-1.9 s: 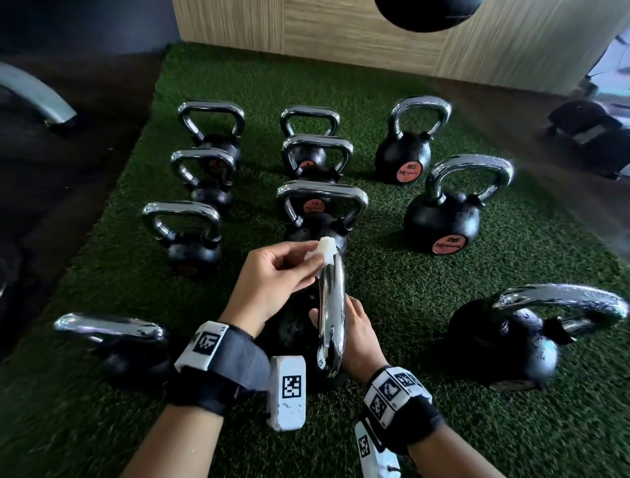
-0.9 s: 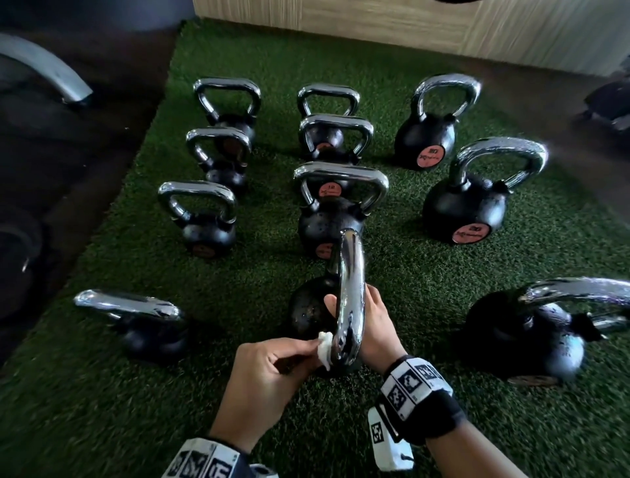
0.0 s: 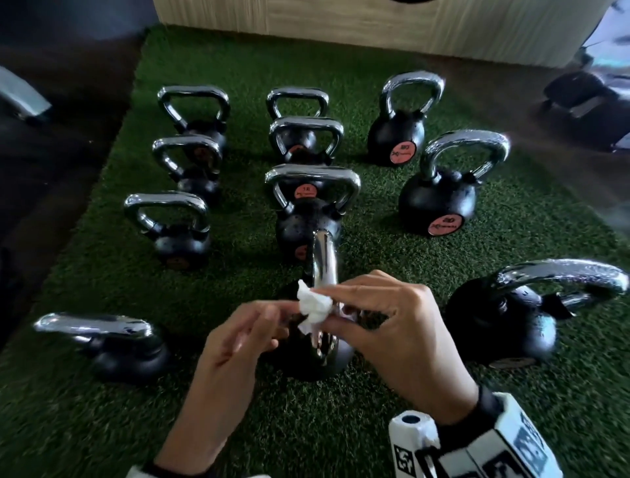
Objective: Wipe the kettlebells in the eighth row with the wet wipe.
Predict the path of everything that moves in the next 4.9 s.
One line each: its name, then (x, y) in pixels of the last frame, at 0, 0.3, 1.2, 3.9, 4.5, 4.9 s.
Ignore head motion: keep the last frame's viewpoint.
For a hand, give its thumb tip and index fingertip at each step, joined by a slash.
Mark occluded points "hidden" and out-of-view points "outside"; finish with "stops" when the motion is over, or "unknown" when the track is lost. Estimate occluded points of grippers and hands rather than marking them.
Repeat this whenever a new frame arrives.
white wet wipe: (313, 306) (361, 273) (338, 273) (275, 335) (329, 285) (342, 266)
left hand: (278, 318)/(296, 303) (348, 384)/(302, 271) (322, 357)/(320, 276) (318, 359)/(311, 277) (319, 353)/(309, 278) (318, 353)/(307, 276)
right hand: (318, 323)/(316, 286) (357, 288)/(365, 271) (334, 278)/(342, 267) (306, 343)/(292, 335) (318, 305)/(314, 290) (319, 282)/(331, 271)

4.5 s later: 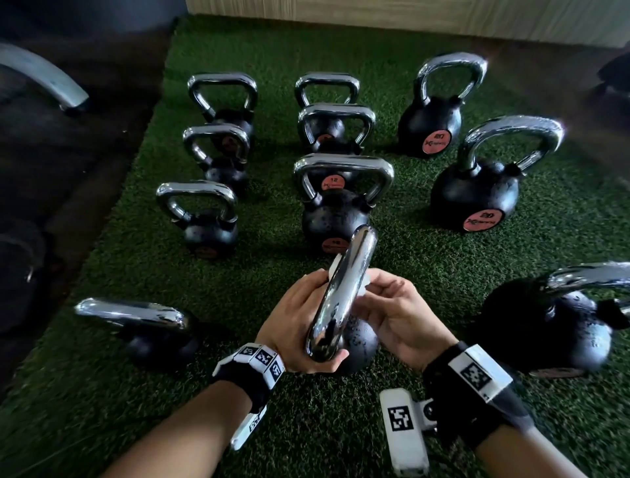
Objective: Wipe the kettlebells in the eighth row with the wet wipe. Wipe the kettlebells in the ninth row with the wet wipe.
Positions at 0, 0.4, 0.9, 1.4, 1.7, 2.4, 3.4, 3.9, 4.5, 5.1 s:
white wet wipe: (362, 281) (375, 262) (371, 249) (380, 240) (380, 254) (425, 288) outside outside outside outside
black kettlebell with chrome handle: (556, 318) (556, 318) (556, 318) (556, 318) (556, 318) (556, 318) (587, 322) (550, 316) stops
left hand: (347, 350)/(340, 273) (347, 350)/(338, 271) (346, 348)/(330, 266) (336, 380)/(330, 254) (348, 343)/(364, 249) (337, 299)/(373, 236) (593, 313)/(507, 296) (522, 284)/(498, 303) (521, 290)/(496, 303) (522, 289)/(489, 303)
right hand: (350, 301)/(346, 285) (350, 277)/(363, 266) (366, 267)/(366, 265) (373, 254)/(381, 219) (380, 255)/(353, 225) (421, 301)/(408, 257) outside outside outside outside

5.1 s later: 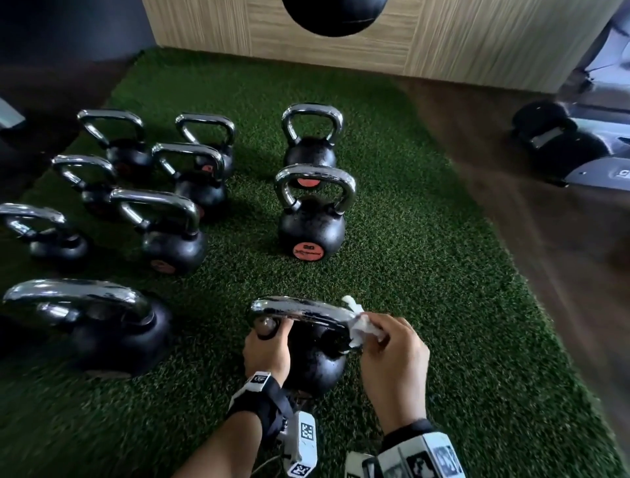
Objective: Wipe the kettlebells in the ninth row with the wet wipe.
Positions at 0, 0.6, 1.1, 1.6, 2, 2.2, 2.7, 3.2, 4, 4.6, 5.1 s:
white wet wipe: (360, 323) (366, 338) (372, 338) (329, 327) (333, 304) (334, 312) (282, 301) (246, 310) (265, 305) (298, 290) (297, 287)
black kettlebell with chrome handle: (306, 345) (308, 346) (311, 369) (311, 369) (315, 354) (311, 349) (305, 346) (301, 345) (306, 344) (301, 339) (302, 338)
left hand: (286, 316)/(272, 327) (288, 318)/(274, 328) (314, 326)/(331, 342) (323, 319)/(329, 304) (327, 298)/(329, 279) (328, 315)/(329, 296) (274, 301)/(276, 286) (239, 308)/(251, 315) (270, 305)/(267, 307) (299, 305)/(297, 299) (302, 291)/(305, 286)
right hand: (370, 332)/(361, 315) (362, 349)/(359, 337) (367, 355)/(373, 346) (324, 329)/(354, 323) (335, 355)/(360, 329) (325, 343)/(338, 341) (321, 345)/(340, 337) (321, 347)/(342, 337) (326, 389)/(339, 372) (305, 344)/(329, 315) (306, 342)/(328, 313)

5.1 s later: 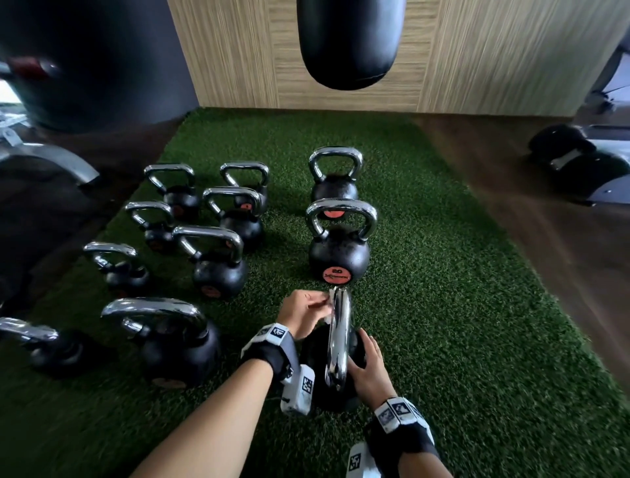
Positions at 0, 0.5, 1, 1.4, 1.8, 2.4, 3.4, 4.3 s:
white wet wipe: (330, 304) (336, 291) (325, 348) (323, 371) (319, 385) (324, 294) (351, 309) (349, 299)
left hand: (334, 306)/(336, 303) (331, 299)/(330, 290) (326, 353)/(320, 348) (321, 381)/(322, 370) (325, 387)/(326, 376) (322, 298)/(318, 299) (321, 332)/(325, 328) (324, 331)/(330, 326)
right hand: (339, 354)/(358, 329) (340, 355)/(359, 331) (339, 356)/(358, 333) (339, 355)/(357, 332) (340, 357)/(357, 333) (329, 313)/(330, 283) (349, 311)/(352, 323) (355, 305)/(353, 295)

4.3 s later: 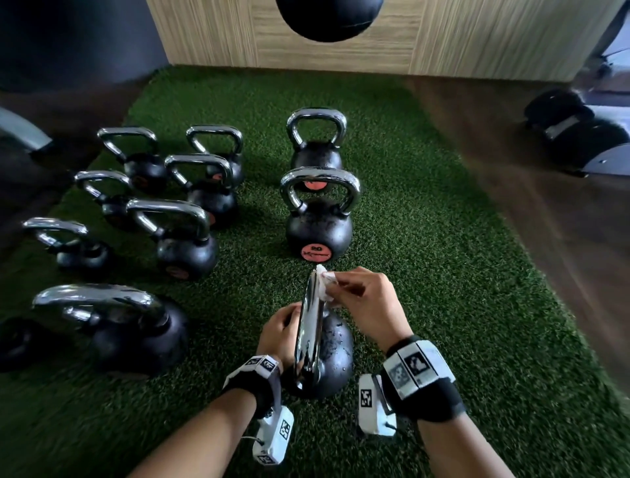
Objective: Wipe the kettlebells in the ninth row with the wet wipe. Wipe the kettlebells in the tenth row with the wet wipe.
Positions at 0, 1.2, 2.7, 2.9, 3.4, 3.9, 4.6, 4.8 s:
white wet wipe: (324, 282) (326, 371) (326, 317) (330, 290) (330, 280) (332, 302) (351, 320) (357, 326)
black kettlebell with chrome handle: (319, 340) (316, 337) (318, 340) (320, 340) (319, 340) (319, 340) (306, 343) (310, 342)
left hand: (299, 315)/(305, 309) (297, 313)/(303, 304) (297, 310)/(305, 304) (297, 309)/(304, 304) (298, 308)/(305, 306) (304, 307)/(307, 304) (312, 287)/(311, 288) (296, 307)/(281, 294)
right hand: (331, 288)/(329, 277) (316, 382)/(319, 372) (309, 330)/(320, 317) (316, 306)/(329, 296) (324, 291)/(331, 287) (326, 302)/(328, 295) (303, 369)/(328, 349) (332, 345)/(344, 331)

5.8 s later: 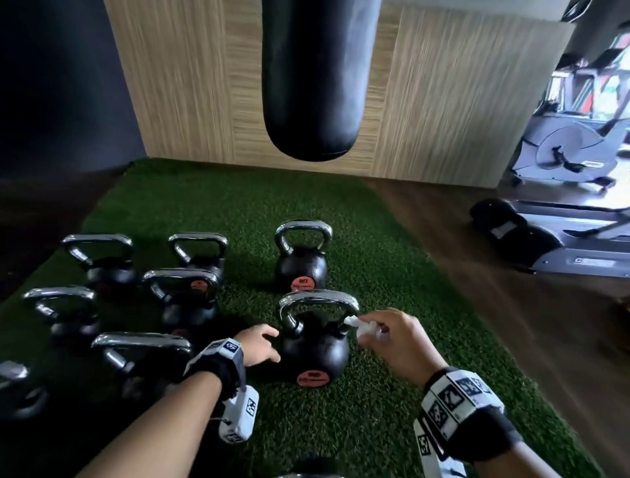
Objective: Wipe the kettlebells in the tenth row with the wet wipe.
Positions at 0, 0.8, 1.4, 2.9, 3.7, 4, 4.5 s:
white wet wipe: (366, 328) (330, 290) (324, 292) (353, 327) (363, 294) (338, 285) (323, 298)
left hand: (278, 361)/(276, 338) (315, 337)/(305, 321) (317, 333)/(301, 325) (315, 339)/(289, 335) (363, 289)/(366, 283) (334, 284)/(338, 272) (318, 291)/(321, 276)
right hand: (358, 336)/(358, 317) (327, 295)/(326, 287) (334, 294)/(327, 292) (353, 328)/(352, 323) (362, 304)/(377, 276) (360, 309)/(378, 280) (333, 336)/(340, 334)

